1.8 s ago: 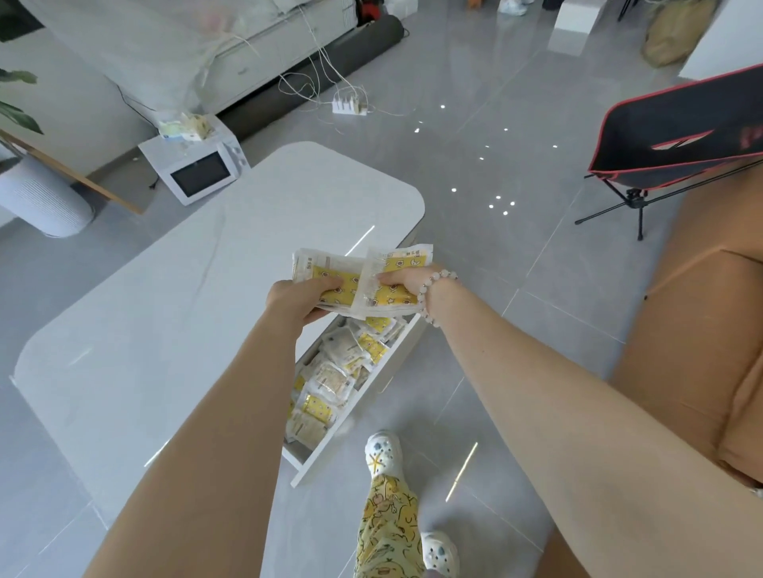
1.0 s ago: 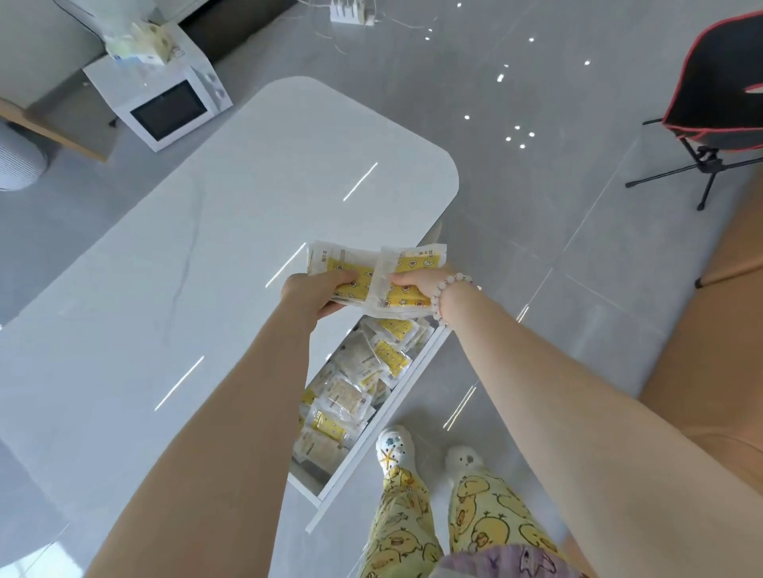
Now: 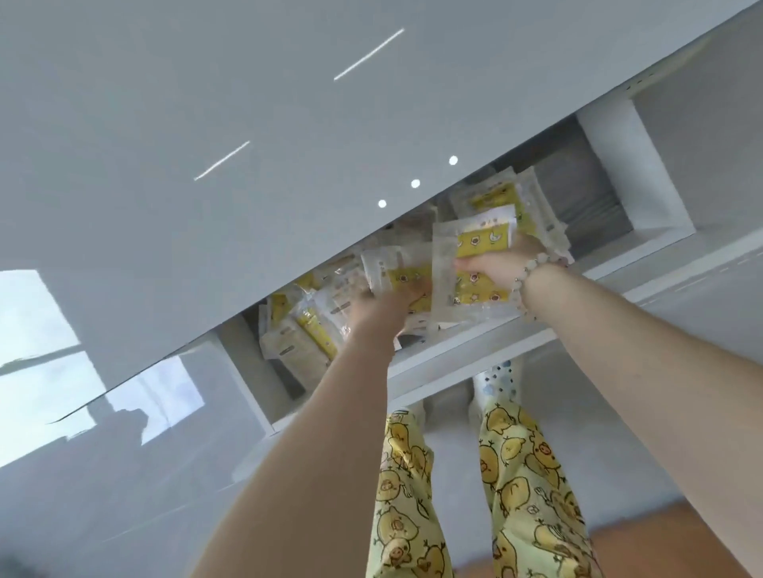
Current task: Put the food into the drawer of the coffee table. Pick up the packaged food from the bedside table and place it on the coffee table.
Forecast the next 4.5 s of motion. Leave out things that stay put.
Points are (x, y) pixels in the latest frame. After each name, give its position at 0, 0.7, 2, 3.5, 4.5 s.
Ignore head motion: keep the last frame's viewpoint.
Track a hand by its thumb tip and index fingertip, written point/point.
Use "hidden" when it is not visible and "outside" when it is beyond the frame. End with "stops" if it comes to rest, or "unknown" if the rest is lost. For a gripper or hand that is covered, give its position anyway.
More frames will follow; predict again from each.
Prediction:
bunch of yellow snack packets: (402, 281) (413, 270) hidden hidden hidden
bunch of yellow snack packets: (477, 265) (476, 235) hidden hidden hidden
left hand: (428, 276)/(396, 286) (408, 257)/(334, 276) unknown
right hand: (451, 253)/(505, 233) (460, 240)/(512, 212) unknown

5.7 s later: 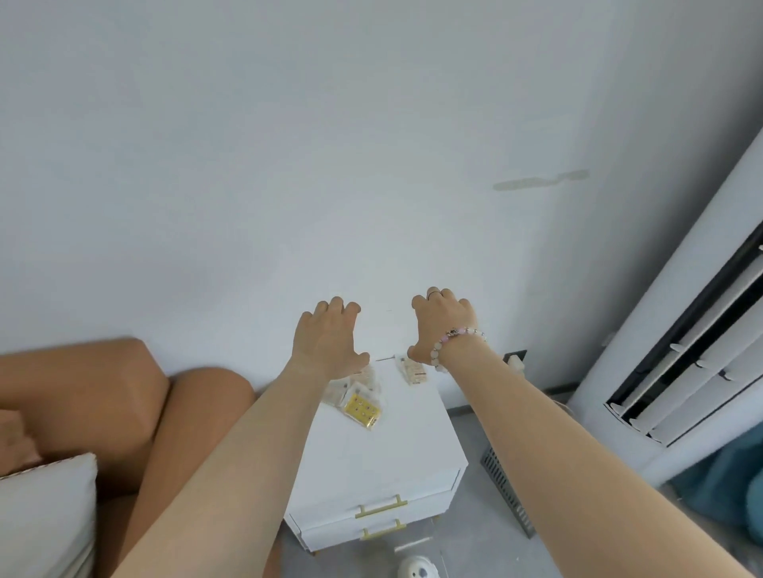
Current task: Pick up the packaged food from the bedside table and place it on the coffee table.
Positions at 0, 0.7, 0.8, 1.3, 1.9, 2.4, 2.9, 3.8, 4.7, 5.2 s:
bunch of beige and yellow snack packets: (355, 403) (355, 403) (355, 403) (355, 403) (344, 397) (337, 410) (331, 418) (336, 421) (334, 422) (371, 365)
stack of beige-labelled snack packets: (362, 378) (362, 378) (362, 378) (362, 378) (361, 377) (364, 384) (373, 394) (381, 406) (387, 427) (423, 373)
left hand: (369, 342)/(357, 300) (355, 335)/(340, 314) (356, 350)/(342, 332) (350, 407)/(323, 389) (369, 408)/(334, 375) (348, 421)/(325, 381) (359, 430)/(323, 404) (342, 427)/(336, 413) (336, 423)/(333, 429) (377, 369)/(372, 372)
right hand: (415, 335)/(416, 302) (397, 316)/(396, 301) (402, 333)/(399, 321) (383, 382)/(398, 384) (356, 380)/(385, 382) (359, 384)/(383, 379) (367, 396)/(393, 391) (375, 403)/(402, 409) (379, 423)/(388, 429) (415, 372)/(420, 375)

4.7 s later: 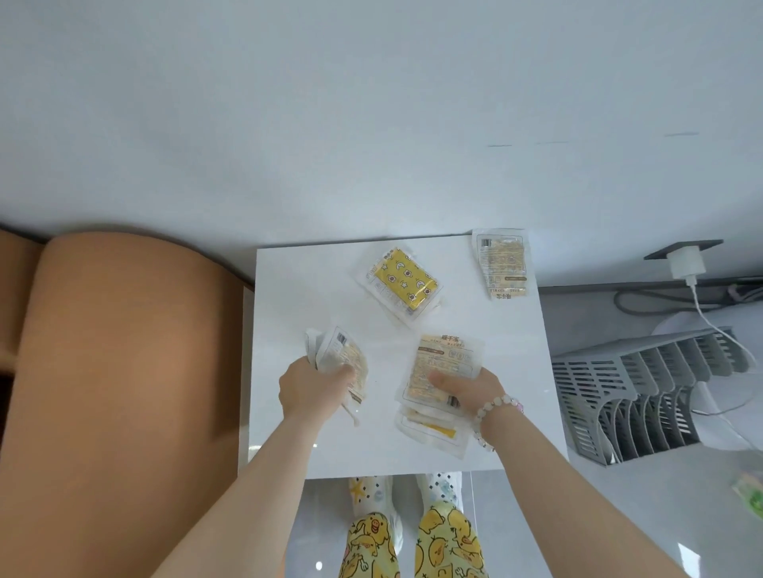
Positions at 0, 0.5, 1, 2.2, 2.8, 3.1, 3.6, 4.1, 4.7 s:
bunch of beige and yellow snack packets: (341, 367) (419, 317) (601, 237) hidden hidden hidden hidden hidden hidden
stack of beige-labelled snack packets: (439, 385) (601, 372) outside hidden hidden hidden hidden hidden hidden
left hand: (344, 371)/(339, 378) (446, 336)/(430, 329) (726, 275)/(696, 269) unknown
right hand: (425, 376)/(437, 375) (547, 353)/(549, 346) outside unknown

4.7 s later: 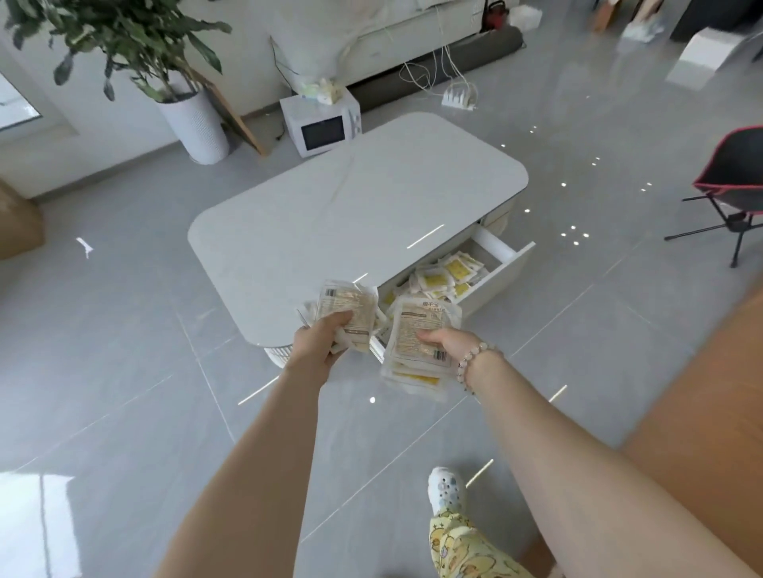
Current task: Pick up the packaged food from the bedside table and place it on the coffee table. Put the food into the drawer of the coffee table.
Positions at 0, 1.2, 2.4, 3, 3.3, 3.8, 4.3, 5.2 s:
bunch of beige and yellow snack packets: (345, 313) (451, 210) (454, 247) (428, 283) (423, 286) (413, 295) (410, 298) (414, 278)
stack of beige-labelled snack packets: (420, 341) (509, 222) (494, 241) (453, 271) (446, 270) (456, 266) (458, 264) (463, 214)
left hand: (349, 315)/(341, 319) (453, 217)/(447, 223) (458, 248)/(448, 259) (433, 282)/(426, 294) (426, 282)/(409, 301) (414, 291)/(402, 307) (411, 295)/(389, 310) (411, 221)/(397, 215)
right hand: (407, 333)/(413, 338) (498, 219)/(498, 237) (485, 237)/(491, 251) (447, 268)/(460, 275) (440, 267)/(454, 267) (454, 275)/(469, 261) (457, 278)/(471, 258) (440, 191)/(435, 183)

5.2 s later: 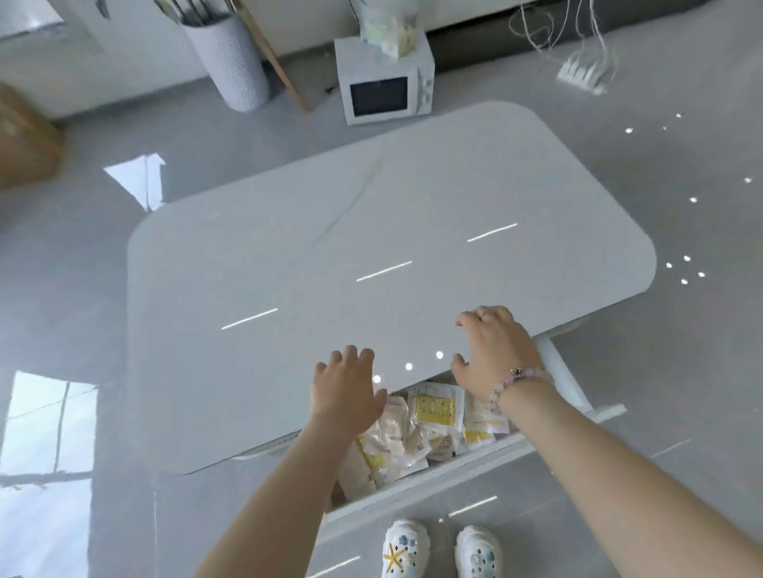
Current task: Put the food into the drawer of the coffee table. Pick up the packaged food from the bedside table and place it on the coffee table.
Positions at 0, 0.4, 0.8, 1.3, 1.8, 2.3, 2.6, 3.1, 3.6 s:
left hand: (385, 378)/(370, 348) (184, 347)/(149, 315) outside unknown
right hand: (454, 343)/(454, 313) (252, 284)/(253, 245) outside unknown

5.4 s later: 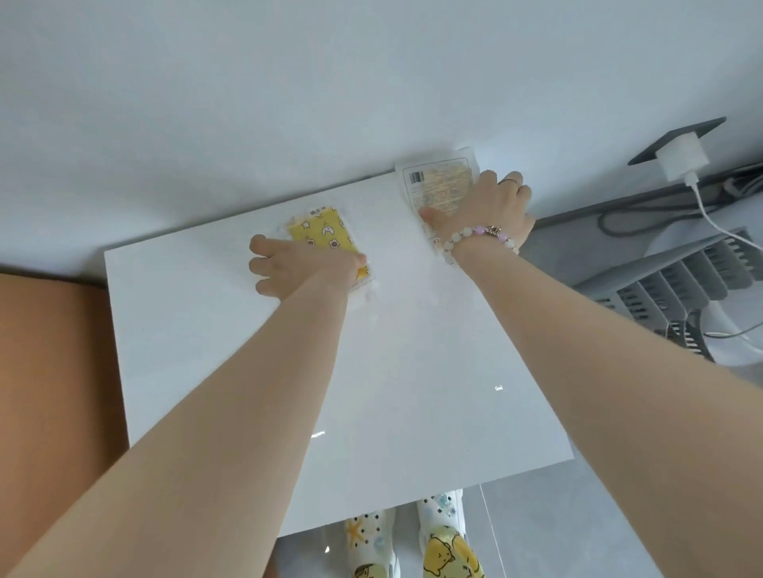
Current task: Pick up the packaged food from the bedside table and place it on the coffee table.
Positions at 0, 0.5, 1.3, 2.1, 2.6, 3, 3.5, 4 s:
yellow cartoon-print snack packets: (327, 242) (335, 261) (163, 339) hidden hidden hidden hidden hidden
beige snack packet with barcode: (442, 197) (450, 218) (455, 339) hidden hidden hidden hidden hidden
left hand: (354, 249)/(264, 248) (366, 272)/(315, 260) (266, 366)/(234, 336) unknown
right hand: (427, 203)/(479, 187) (438, 231)/(459, 228) (426, 327)/(441, 337) unknown

